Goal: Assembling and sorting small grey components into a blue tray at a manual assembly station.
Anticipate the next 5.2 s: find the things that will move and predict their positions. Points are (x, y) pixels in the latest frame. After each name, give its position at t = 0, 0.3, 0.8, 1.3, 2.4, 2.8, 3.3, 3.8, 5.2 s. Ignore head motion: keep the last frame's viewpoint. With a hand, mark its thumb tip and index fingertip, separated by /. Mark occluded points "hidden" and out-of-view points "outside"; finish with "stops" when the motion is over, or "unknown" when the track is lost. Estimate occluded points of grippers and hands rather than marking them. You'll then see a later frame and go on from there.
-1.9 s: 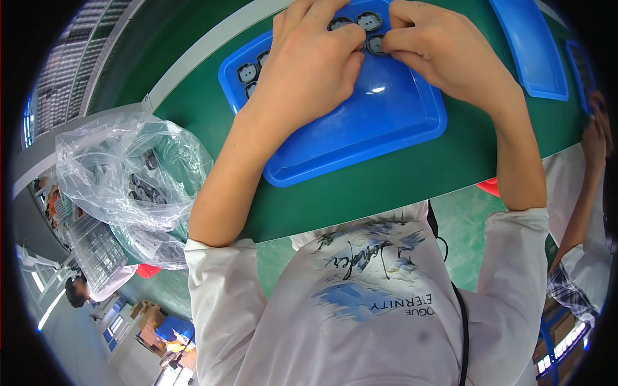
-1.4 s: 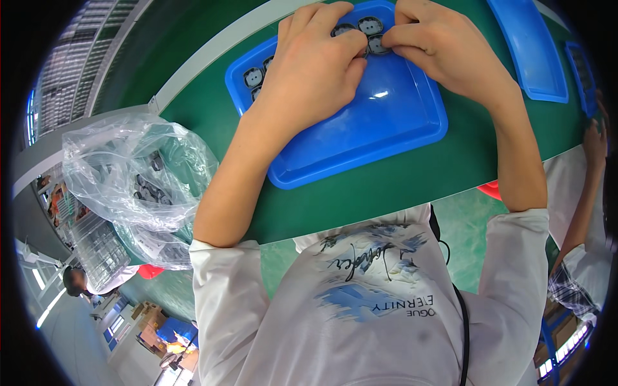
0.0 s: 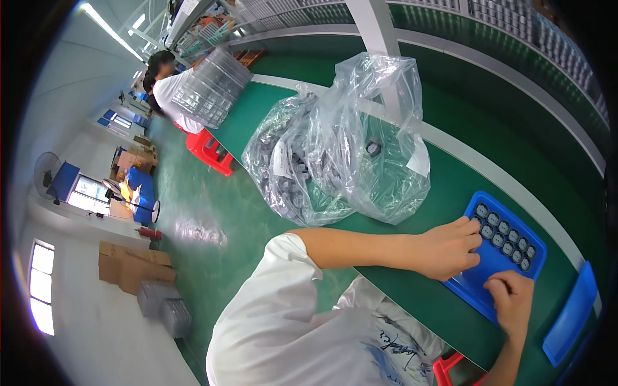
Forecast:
grey oval plastic component: hidden hidden (463, 250) (469, 236) stops
grey oval plastic component: hidden hidden (485, 276) (481, 254) (480, 242) stops
grey oval plastic component: hidden hidden hidden hidden (522, 270) (499, 268) (490, 260) (491, 262) (489, 250)
grey oval plastic component: hidden hidden (396, 158) (396, 158) (396, 158) (396, 158) (377, 155) (389, 189) (461, 251)
left hand: (461, 267)/(462, 261) (455, 271)/(459, 263) (449, 252)/(459, 252) (455, 240)/(462, 233) (456, 203)/(461, 196) (376, 140)/(375, 133) (371, 160)/(374, 144) (379, 188)/(388, 175) (448, 253)/(454, 250)
right hand: (489, 288)/(492, 281) (470, 283)/(482, 272) (481, 290)/(490, 280) (484, 273)/(483, 262) (512, 276)/(518, 251) (487, 283)/(489, 263) (491, 274)/(493, 265) (489, 273)/(493, 262) (490, 266)/(495, 256)

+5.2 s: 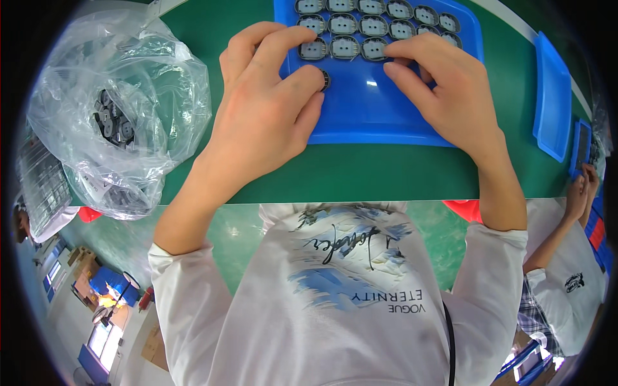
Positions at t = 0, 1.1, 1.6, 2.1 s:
grey oval plastic component: (375, 49) (392, 52) stops
grey oval plastic component: (323, 80) (335, 71) stops
large clear plastic bag: (118, 96) (99, 78) (93, 90) (90, 114)

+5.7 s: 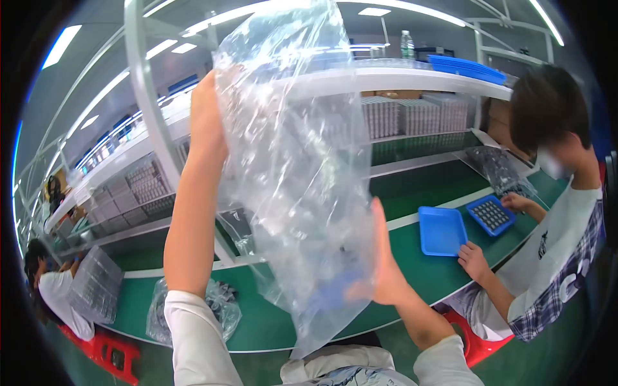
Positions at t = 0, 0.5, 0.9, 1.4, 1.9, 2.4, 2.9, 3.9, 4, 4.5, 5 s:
large clear plastic bag: (295, 174) (381, 28) (390, 63) (386, 62) (382, 62) (382, 62) (387, 62) (403, 101) (435, 138) (404, 246) (215, 310)
left hand: (224, 72)/(233, 71) (292, 27)/(280, 20) (254, 205)/(253, 196) (199, 295)/(197, 289) (222, 292)/(221, 290) (216, 290)/(212, 281) (308, 148)/(315, 149) (445, 175)/(461, 166) (454, 226)/(463, 212) (412, 274)/(414, 266) (136, 294)/(127, 285)
right hand: (349, 261)/(371, 196) (409, 40)/(410, 37) (467, 57)/(461, 65) (327, 248)/(321, 246) (231, 304)/(229, 287) (244, 253)/(242, 240) (426, 86)/(432, 82) (431, 83)/(437, 70) (400, 96)/(413, 80) (372, 265)/(376, 246) (338, 291)/(320, 281)

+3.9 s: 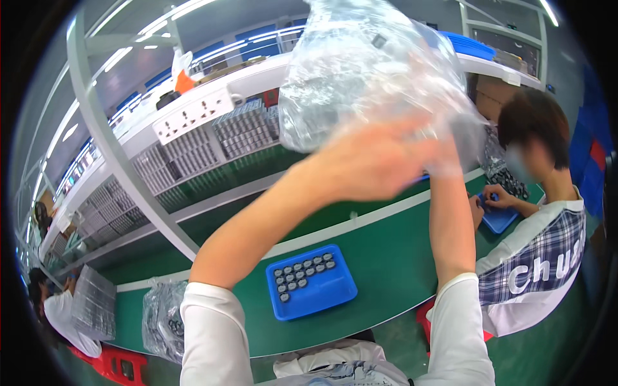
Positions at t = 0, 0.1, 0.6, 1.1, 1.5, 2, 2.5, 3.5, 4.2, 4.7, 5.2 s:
grey oval plastic component: hidden hidden hidden hidden hidden (369, 208) (439, 324) hidden (362, 111) (337, 42) (337, 29)
large clear plastic bag: (372, 82) (411, 126) (382, 244) (202, 311) (125, 328) (185, 300) (346, 200) (406, 225) (402, 236) (394, 232) (394, 232)
small whitish scrap: hidden hidden hidden hidden hidden (348, 178) (443, 305) hidden (325, 77) hidden hidden
left hand: (424, 170)/(444, 158) (433, 230)/(445, 213) (389, 275)/(391, 267) (125, 307)/(116, 298) (120, 350)/(111, 338) (144, 292)/(150, 270) (323, 175)/(332, 168) (361, 238)/(356, 235) (377, 228)/(376, 220) (314, 234)/(315, 231) (285, 236)/(287, 235)
right hand: (409, 58)/(416, 44) (370, 75)/(388, 56) (352, 256)/(356, 237) (307, 299)/(289, 288) (317, 236)/(314, 228) (353, 178)/(347, 179) (450, 301)/(443, 296) (415, 241)/(412, 239) (327, 67)/(334, 78) (304, 41)/(308, 44) (295, 38)/(296, 36)

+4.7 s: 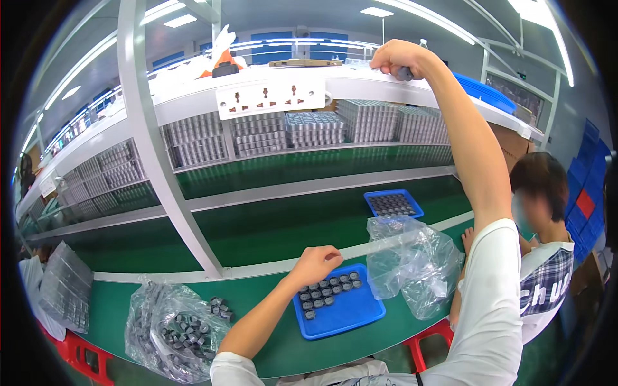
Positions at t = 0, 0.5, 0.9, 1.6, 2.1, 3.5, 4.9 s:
grey oval plastic component: (405, 73) (414, 63) (329, 309) (349, 312) (341, 317) (332, 310) hidden
grey oval plastic component: hidden hidden hidden hidden hidden (275, 332) (284, 344)
left hand: (340, 259)/(339, 256) (315, 260)/(315, 258) (325, 309)/(329, 310) (245, 313)/(239, 303) (253, 332)/(257, 321) (276, 336)/(269, 325) (285, 354)/(283, 339)
right hand: (372, 62)/(375, 66) (372, 58)/(370, 55) (361, 275)/(335, 276) (345, 318)/(351, 306) (346, 321)/(342, 309) (340, 315)/(337, 312) (240, 314)/(225, 301)

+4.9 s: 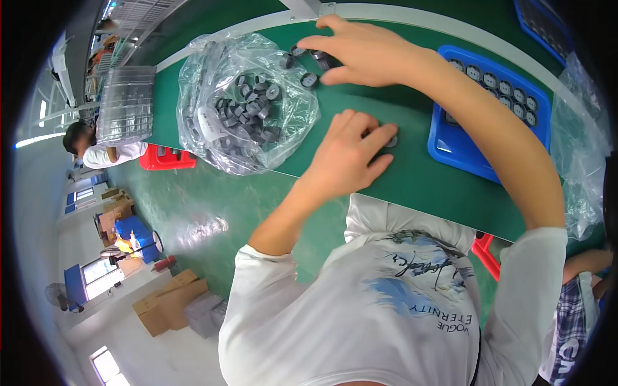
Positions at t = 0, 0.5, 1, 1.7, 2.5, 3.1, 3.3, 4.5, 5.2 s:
grey oval plastic component: (389, 140) (400, 132) (456, 149) (458, 144) (447, 135) (447, 132) stops
grey oval plastic component: (323, 60) (412, 96) (490, 150) (482, 146) (467, 143) (461, 134) stops
grey oval plastic component: hidden hidden (516, 151) hidden hidden hidden (491, 144) (500, 147) (491, 139)
left hand: (383, 155)/(391, 132) (408, 141)/(407, 121) (449, 152)/(456, 144) (455, 147)/(461, 135) (442, 137)/(445, 130) (444, 136)/(446, 128) (446, 134)/(448, 126) (421, 111)/(420, 103) (397, 114)/(396, 111)
right hand: (335, 71)/(314, 49) (444, 3)/(433, 1) (505, 151)/(502, 141) (487, 155)/(499, 150) (473, 152)/(477, 136) (468, 145)/(480, 138) (474, 142)/(481, 132) (498, 159)/(496, 140) (489, 151)/(493, 143)

